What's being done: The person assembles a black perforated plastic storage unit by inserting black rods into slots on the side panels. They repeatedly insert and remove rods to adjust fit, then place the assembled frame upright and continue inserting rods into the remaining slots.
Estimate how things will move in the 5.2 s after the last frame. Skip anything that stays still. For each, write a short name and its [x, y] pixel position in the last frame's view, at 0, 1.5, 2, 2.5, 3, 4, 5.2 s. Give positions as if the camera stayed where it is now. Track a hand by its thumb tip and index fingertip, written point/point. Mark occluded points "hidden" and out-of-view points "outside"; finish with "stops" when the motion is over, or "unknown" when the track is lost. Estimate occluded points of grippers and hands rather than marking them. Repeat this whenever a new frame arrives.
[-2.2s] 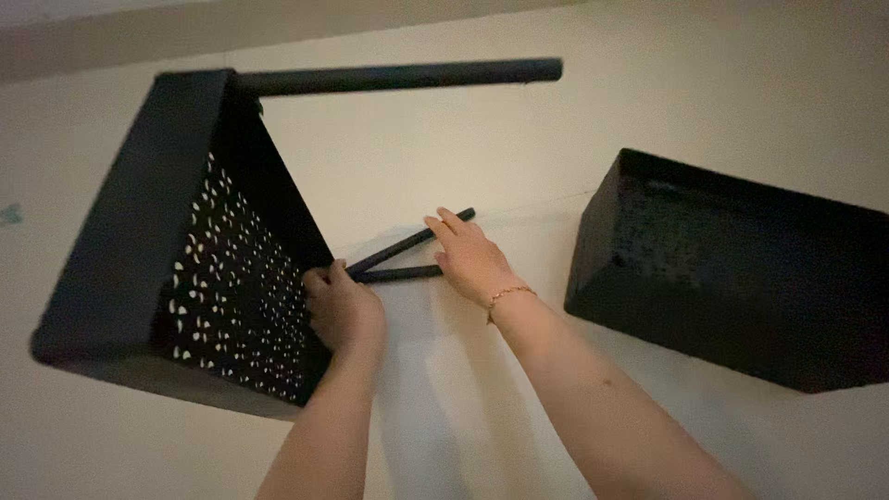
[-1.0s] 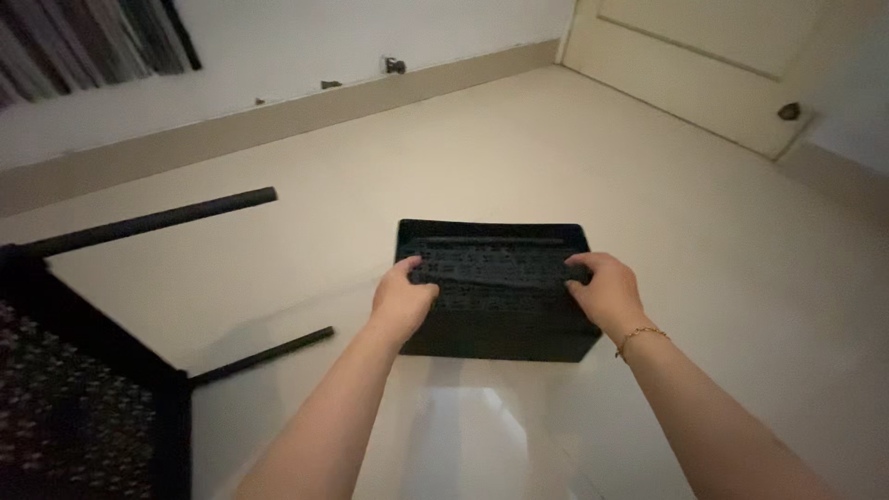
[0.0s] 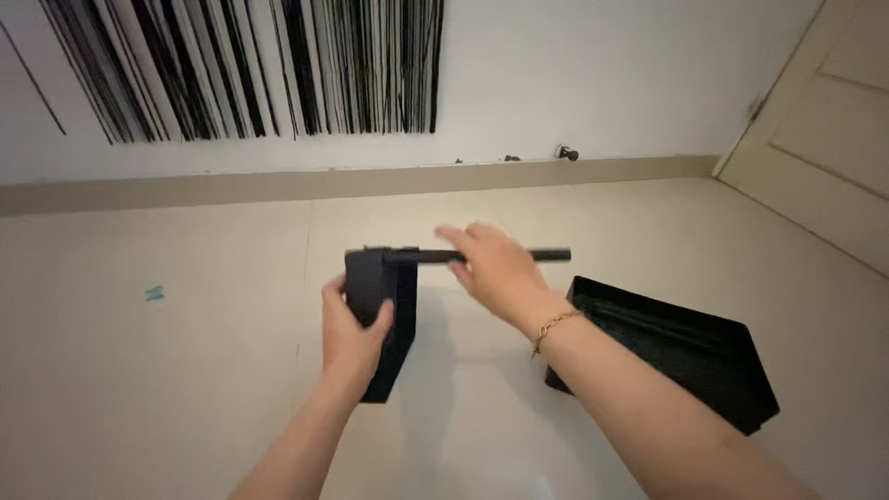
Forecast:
black perforated plastic tray: [385, 317] [408, 318] [407, 317] [415, 310] [408, 308] [419, 311] [411, 310]
black plastic rod: [475, 256] [490, 381] [489, 380] [501, 380] [495, 373] [502, 374] [499, 366]
left hand: [390, 303]/[347, 280] [414, 324]/[387, 295] [423, 325]/[390, 294] stops
right hand: [458, 271]/[446, 241] [435, 380]/[446, 375] [444, 382]/[450, 375] [430, 370]/[453, 393] [441, 378]/[446, 378] [454, 381]/[453, 360] [450, 374]/[448, 357]

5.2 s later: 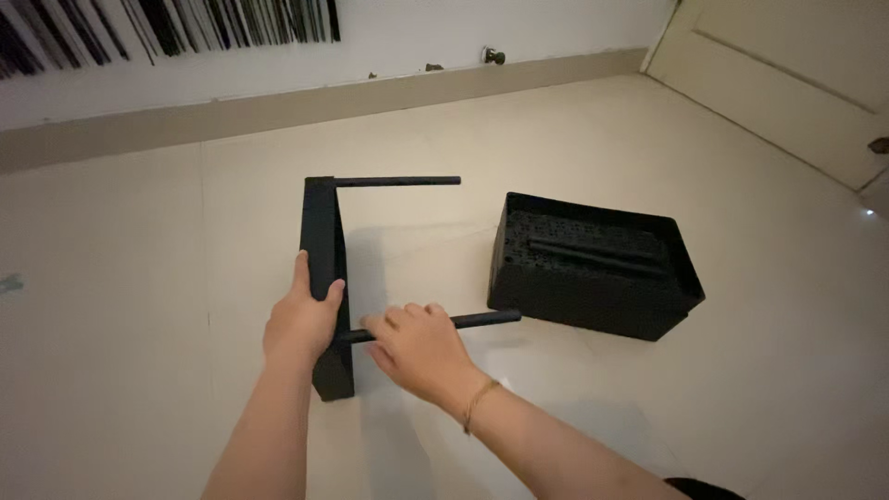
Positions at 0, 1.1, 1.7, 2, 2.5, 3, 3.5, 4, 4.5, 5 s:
black perforated plastic tray: [325, 275] [330, 266] [337, 270] [341, 272] [336, 272] [339, 273] [335, 269] [345, 274] [344, 279] [351, 277]
black plastic rod: [431, 326] [434, 321] [439, 329] [444, 342] [442, 329] [438, 334] [434, 319] [443, 344] [465, 357] [484, 316]
left hand: [338, 287]/[294, 255] [342, 283]/[300, 248] [347, 285]/[306, 249] [349, 287]/[310, 253] [349, 283]/[305, 249] [348, 286]/[308, 249] [349, 285]/[305, 253] [356, 287]/[317, 252] [353, 286]/[315, 249] [398, 270]/[377, 239]
right hand: [370, 350]/[368, 329] [371, 350]/[365, 320] [376, 355]/[370, 329] [357, 338]/[379, 362] [369, 345]/[377, 334] [374, 352]/[379, 334] [378, 340]/[385, 322] [390, 363]/[391, 334] [401, 364]/[414, 373] [463, 328]/[444, 315]

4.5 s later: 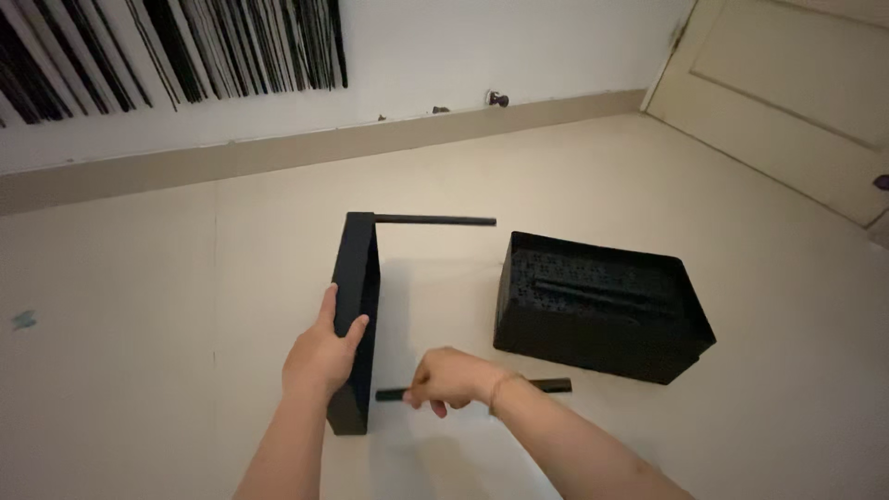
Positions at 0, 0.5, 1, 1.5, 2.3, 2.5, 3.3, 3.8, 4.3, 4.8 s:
black perforated plastic tray: [356, 312] [364, 311] [364, 311] [364, 311] [337, 339] [338, 351] [361, 343] [356, 342] stops
black plastic rod: [474, 390] [492, 350] [592, 300] [600, 306] [613, 320] stops
black plastic rod: [435, 219] [435, 219] [435, 219] [435, 219] [429, 237] [437, 303] [456, 356] [458, 337] [451, 338] [450, 342]
left hand: [364, 320]/[329, 284] [408, 305]/[388, 275] [534, 287]/[526, 290] [442, 261]/[427, 229] [364, 360]/[306, 353] [253, 319]/[274, 295] [366, 284]/[340, 241] [363, 278]/[332, 239] stops
right hand: [410, 397]/[423, 406] [471, 362]/[452, 348] [638, 323]/[634, 306] [646, 326]/[640, 312] [415, 273]/[419, 241] [430, 326]/[444, 318] [392, 366]/[417, 392] [372, 359]/[408, 361] [387, 379]/[396, 348] [405, 368]/[416, 339]

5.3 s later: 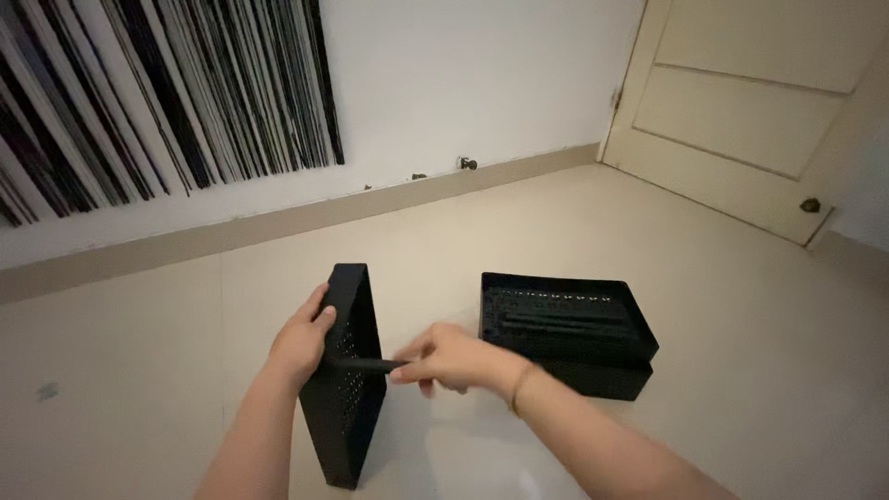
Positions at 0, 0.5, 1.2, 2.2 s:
black perforated plastic tray: [344, 375] [349, 369] [354, 360] [353, 361]
black plastic rod: [424, 369] [437, 366] [443, 355] [436, 362]
right hand: [397, 371]/[396, 367] [386, 358]/[397, 371] [400, 370]/[403, 340] [392, 353]/[398, 379]

